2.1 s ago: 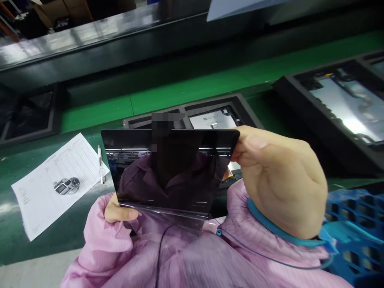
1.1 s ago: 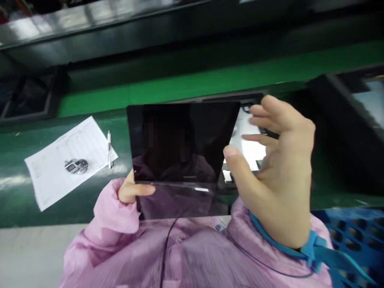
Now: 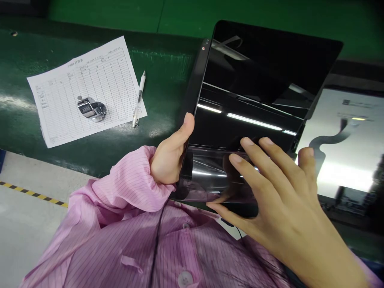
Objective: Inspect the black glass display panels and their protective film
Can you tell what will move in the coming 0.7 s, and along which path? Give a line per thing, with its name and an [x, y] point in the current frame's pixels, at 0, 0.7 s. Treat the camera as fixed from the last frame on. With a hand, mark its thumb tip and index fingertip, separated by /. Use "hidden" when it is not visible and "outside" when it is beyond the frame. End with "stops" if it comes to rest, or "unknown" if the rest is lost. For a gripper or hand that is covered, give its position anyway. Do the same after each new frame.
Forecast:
black glass display panel with film: [255, 112] [260, 105]
left hand: [189, 117]/[235, 111] [189, 117]/[225, 109]

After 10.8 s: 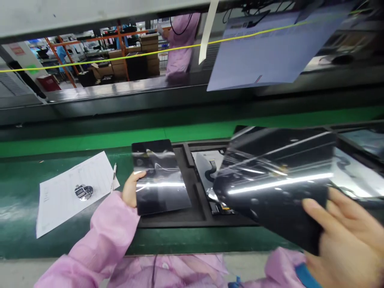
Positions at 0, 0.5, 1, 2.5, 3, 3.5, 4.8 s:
black glass display panel with film: [159, 178] [170, 185] hidden hidden hidden hidden hidden
black glass display panel with film: [209, 177] [249, 167] [175, 176] [162, 174] [161, 172] [160, 169] [153, 160]
left hand: [147, 173]/[147, 171] [161, 183]/[150, 167] [157, 169]/[162, 165] [154, 177]/[155, 177] unknown

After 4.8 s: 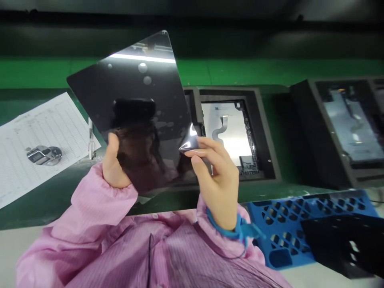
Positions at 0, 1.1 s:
black glass display panel with film: [143, 114] [154, 122]
left hand: [119, 129]/[133, 125] [141, 148]/[142, 147]

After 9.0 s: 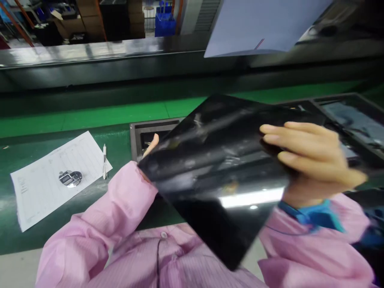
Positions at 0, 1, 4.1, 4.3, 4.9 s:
black glass display panel with film: [225, 164] hidden [156, 146] [157, 146] [164, 151]
right hand: [266, 165]/[257, 167] [151, 192]/[154, 189] [186, 187]/[200, 189] [189, 187]/[202, 190] [216, 186]/[198, 184]

